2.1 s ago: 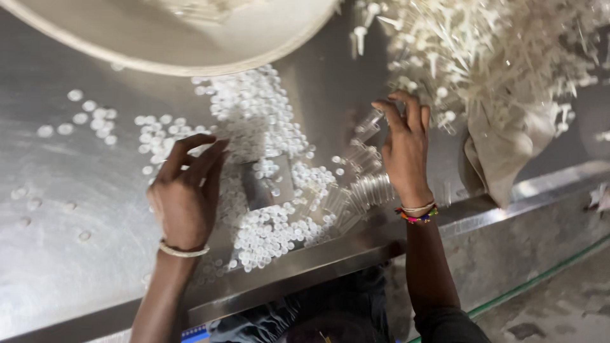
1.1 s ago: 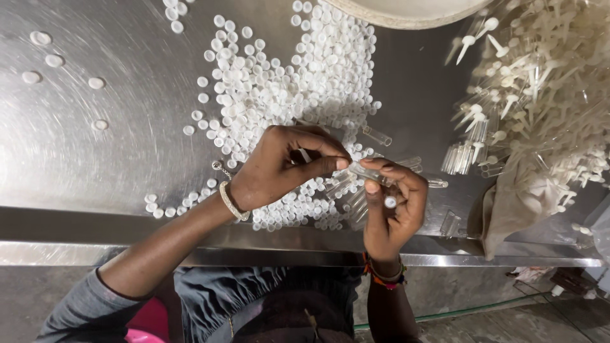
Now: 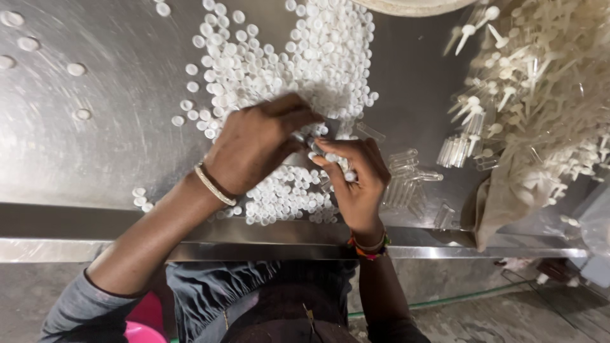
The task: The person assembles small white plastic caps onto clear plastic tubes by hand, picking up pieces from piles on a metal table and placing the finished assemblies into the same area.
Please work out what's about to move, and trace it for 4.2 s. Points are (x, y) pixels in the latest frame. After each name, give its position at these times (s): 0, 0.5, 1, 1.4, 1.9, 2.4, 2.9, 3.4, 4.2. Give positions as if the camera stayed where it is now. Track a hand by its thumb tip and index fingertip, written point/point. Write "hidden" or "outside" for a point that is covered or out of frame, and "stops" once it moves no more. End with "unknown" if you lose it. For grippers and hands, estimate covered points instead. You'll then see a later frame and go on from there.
bunch of capped clear tubes: (347, 172) (429, 211) (364, 172) (397, 147) (346, 97) (375, 210) (365, 195) (363, 196) (360, 197)
clear plastic tube: (370, 131) (370, 131) (352, 142) (375, 118) hidden hidden hidden hidden hidden
left hand: (307, 143)/(319, 120) (282, 121)/(295, 119) (280, 115)/(296, 109) (286, 125)/(303, 120) (309, 123)/(317, 109) (328, 156)/(327, 149) (271, 90)/(269, 85) (305, 124)/(307, 117) (324, 172)/(331, 166)
right hand: (322, 155)/(324, 143) (418, 191)/(423, 190) (351, 145)/(348, 127) (383, 120)/(392, 103) (341, 94)/(335, 67) (343, 177)/(357, 173) (339, 171)/(348, 160) (333, 184)/(328, 172) (339, 180)/(348, 168)

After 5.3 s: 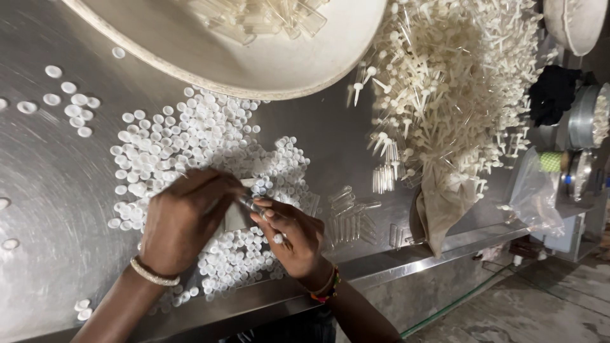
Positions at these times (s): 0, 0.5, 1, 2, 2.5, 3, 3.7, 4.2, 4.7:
bunch of capped clear tubes: (279, 237) (285, 216) (344, 205) (356, 192) (364, 182) (335, 195) (312, 232) (322, 220) (331, 209)
left hand: (233, 197)/(237, 189) (218, 181)/(224, 172) (245, 201)/(256, 187) (214, 176)/(222, 154) (188, 127)/(185, 125) (243, 200)/(251, 187) (250, 214)/(251, 196) (206, 176)/(207, 143) (205, 169)/(201, 165)
right hand: (254, 216)/(267, 208) (258, 216)/(262, 202) (332, 198)/(335, 184) (258, 205)/(253, 184) (331, 176)/(343, 181) (340, 200)/(336, 174) (283, 220)/(286, 213) (253, 216)/(240, 187) (309, 201)/(311, 192)

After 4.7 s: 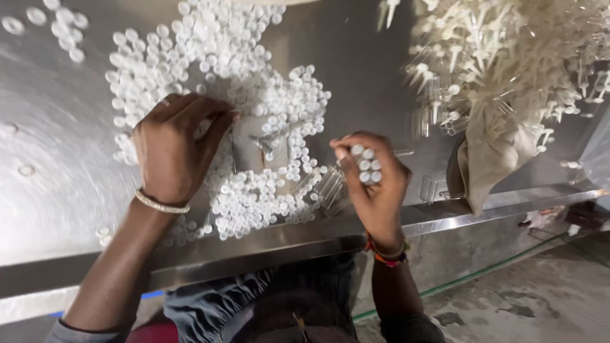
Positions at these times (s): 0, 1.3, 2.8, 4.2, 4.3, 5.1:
bunch of capped clear tubes: (367, 165) (331, 178) hidden (329, 166) (320, 166) outside
left hand: (230, 110)/(226, 106) (210, 115)/(224, 83) (241, 67)/(247, 40) (273, 157)/(272, 133) (273, 160)/(271, 125) (229, 122)/(226, 96)
right hand: (342, 155)/(345, 144) (291, 170)/(299, 152) (262, 162)/(278, 156) (296, 156)/(301, 138) (287, 155)/(294, 139) outside

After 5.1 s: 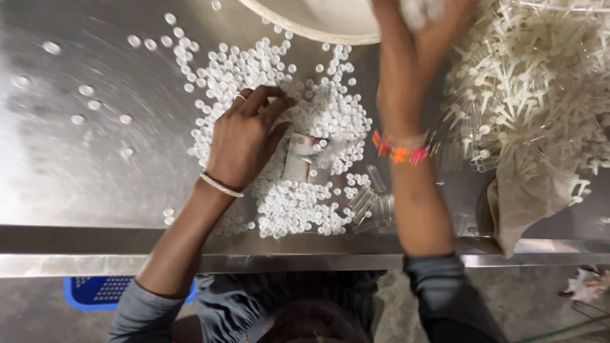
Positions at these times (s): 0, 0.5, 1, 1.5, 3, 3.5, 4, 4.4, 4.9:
clear plastic tube: hidden hidden hidden hidden hidden hidden (344, 93) (351, 161) (316, 153)
left hand: (289, 124)/(291, 103) (276, 120)/(283, 114) (280, 105)/(278, 79) (154, 74)/outside (275, 127)/(274, 120) (280, 139)/(275, 133) (288, 138)/(291, 127) (324, 168)/(323, 152) (277, 123)/(274, 103)
right hand: (376, 11)/(391, 2) (331, 101)/(334, 81) (393, 36)/(414, 25) (330, 73)/(352, 29) (358, 89)/(359, 74) (581, 44)/outside (339, 104)/(342, 83) (358, 163)/(361, 147) (309, 163)/(319, 147)

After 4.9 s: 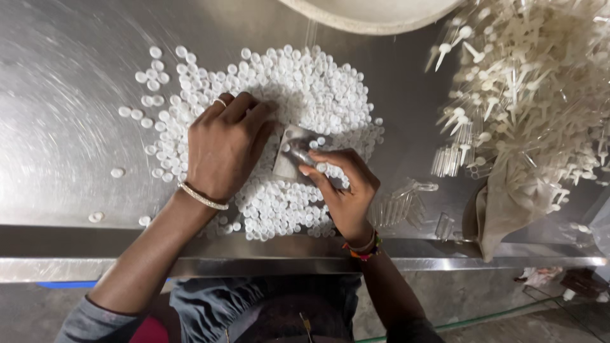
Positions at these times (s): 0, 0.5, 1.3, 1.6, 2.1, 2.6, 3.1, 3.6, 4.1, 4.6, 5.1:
bunch of capped clear tubes: hidden hidden (334, 173) (324, 170) (383, 205) (377, 187) (331, 183) (365, 175) (395, 168) (373, 188) (371, 192)
clear plastic tube: (312, 33) (302, 39) (309, 151) hidden hidden hidden hidden hidden hidden hidden hidden
left hand: (273, 127)/(270, 105) (289, 136)/(287, 129) (294, 156)/(299, 127) (287, 143)/(285, 131) (297, 143)/(292, 138) (320, 171)/(322, 150) (273, 130)/(274, 121) (270, 114)/(267, 109) (287, 132)/(284, 126) (323, 164)/(317, 160) (304, 148)/(310, 146)
right hand: (305, 167)/(316, 152) (295, 49)/(312, 33) (310, 165)/(316, 150) (297, 156)/(316, 150) (375, 189)/(378, 174) (342, 166)/(351, 158) (307, 172)/(322, 160) (362, 210)/(355, 202) (381, 156)/(386, 150) (341, 166)/(351, 174) (321, 176)/(310, 152)

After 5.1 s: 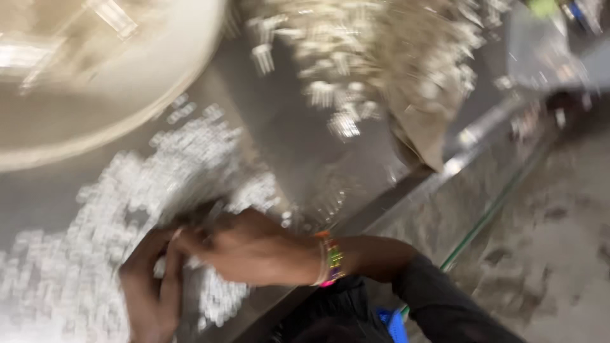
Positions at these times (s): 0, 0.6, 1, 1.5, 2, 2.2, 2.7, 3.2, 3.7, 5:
bunch of capped clear tubes: (259, 231) (260, 236) (298, 214) (254, 240) (209, 260) (222, 265) (310, 241) (235, 229) (227, 261) (241, 265)
left hand: (177, 240)/(186, 229) (166, 232)/(157, 226) (194, 248)/(189, 232) (203, 249)/(187, 236) (128, 250)/(126, 228) (131, 243)/(128, 231) (122, 234)/(125, 227) (173, 255)/(172, 249) (170, 250)/(161, 226) (194, 253)/(180, 244)
right hand: (216, 244)/(192, 232) (237, 241)/(236, 230) (285, 220)/(290, 215) (222, 247)/(229, 229) (218, 259)/(199, 245) (188, 266)/(191, 249) (293, 242)/(290, 231) (208, 233)/(195, 217) (193, 258)/(196, 245) (205, 256)/(211, 240)

